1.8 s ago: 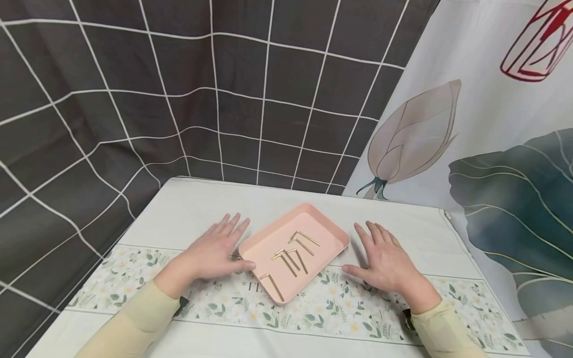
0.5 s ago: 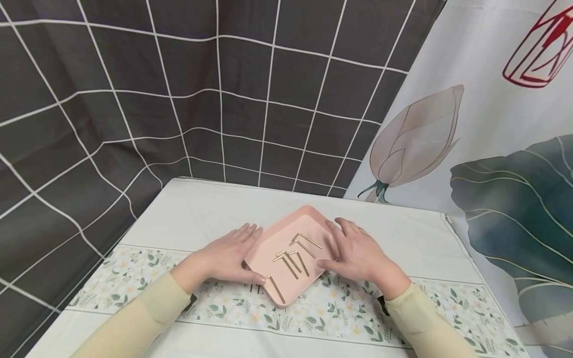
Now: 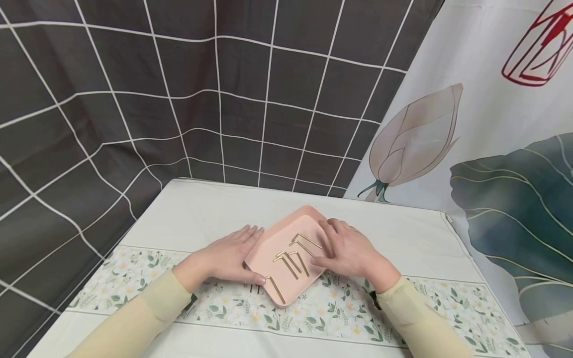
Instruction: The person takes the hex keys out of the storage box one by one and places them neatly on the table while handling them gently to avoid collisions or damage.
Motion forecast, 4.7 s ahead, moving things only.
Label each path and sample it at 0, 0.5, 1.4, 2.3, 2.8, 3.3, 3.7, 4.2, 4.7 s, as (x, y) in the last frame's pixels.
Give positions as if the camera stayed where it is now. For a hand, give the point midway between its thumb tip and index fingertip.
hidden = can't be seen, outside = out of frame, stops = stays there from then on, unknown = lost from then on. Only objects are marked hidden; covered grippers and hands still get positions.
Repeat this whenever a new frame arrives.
right hand: (320, 239) (317, 237) (311, 236) (308, 240) (307, 239) (307, 239) (310, 240) (310, 238) (314, 239)

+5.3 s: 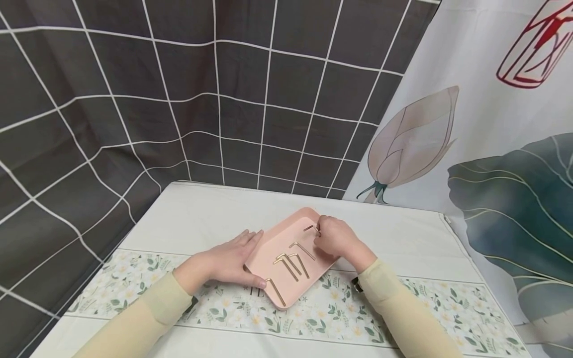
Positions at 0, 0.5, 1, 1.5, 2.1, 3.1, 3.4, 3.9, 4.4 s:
gold hex key: (316, 229) (330, 224) (347, 223) (358, 224) (362, 227) (359, 232) (358, 232) (358, 233) (362, 237)
right hand: (323, 237) (339, 233) (355, 231) (367, 235) (371, 241) (369, 246) stops

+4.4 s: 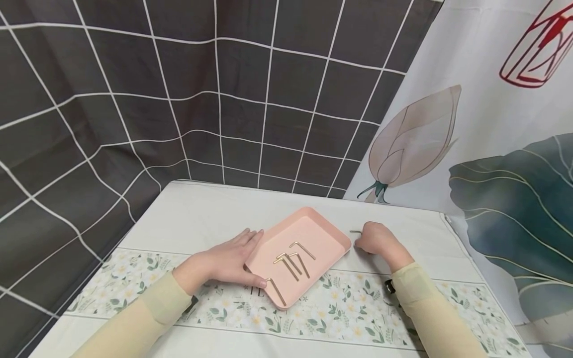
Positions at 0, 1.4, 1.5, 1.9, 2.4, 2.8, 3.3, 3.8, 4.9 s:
right hand: (367, 246) (336, 228) (333, 230) (322, 238) (314, 245) (313, 252) (311, 254) stops

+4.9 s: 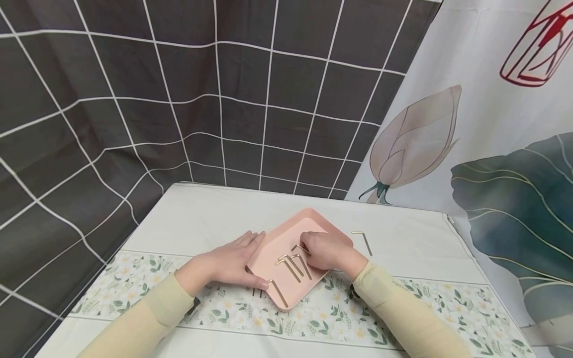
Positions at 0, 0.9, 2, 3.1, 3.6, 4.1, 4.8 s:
gold hex key: (304, 251) (304, 250) (312, 242) (334, 229) (348, 227) (362, 227) (373, 228)
right hand: (310, 253) (309, 253) (321, 249) (340, 234) (357, 235) (371, 235) (384, 238)

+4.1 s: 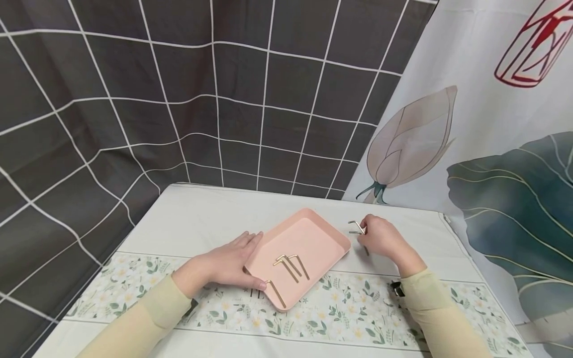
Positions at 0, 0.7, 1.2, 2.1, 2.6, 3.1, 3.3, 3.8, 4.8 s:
gold hex key: (359, 227) (371, 228) (376, 231) (375, 235) (375, 236) stops
right hand: (369, 235) (381, 237) (385, 246) (384, 251) (383, 252) (383, 253) (383, 252) (382, 240) (351, 231)

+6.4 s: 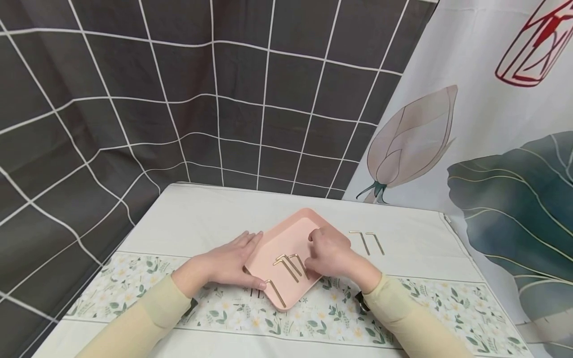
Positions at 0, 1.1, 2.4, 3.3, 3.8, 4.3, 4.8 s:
gold hex key: (301, 264) (300, 262) (300, 253) (316, 241) (334, 236) (348, 234) (362, 232)
right hand: (315, 253) (310, 269) (308, 258) (325, 251) (341, 246) (356, 242) (370, 241)

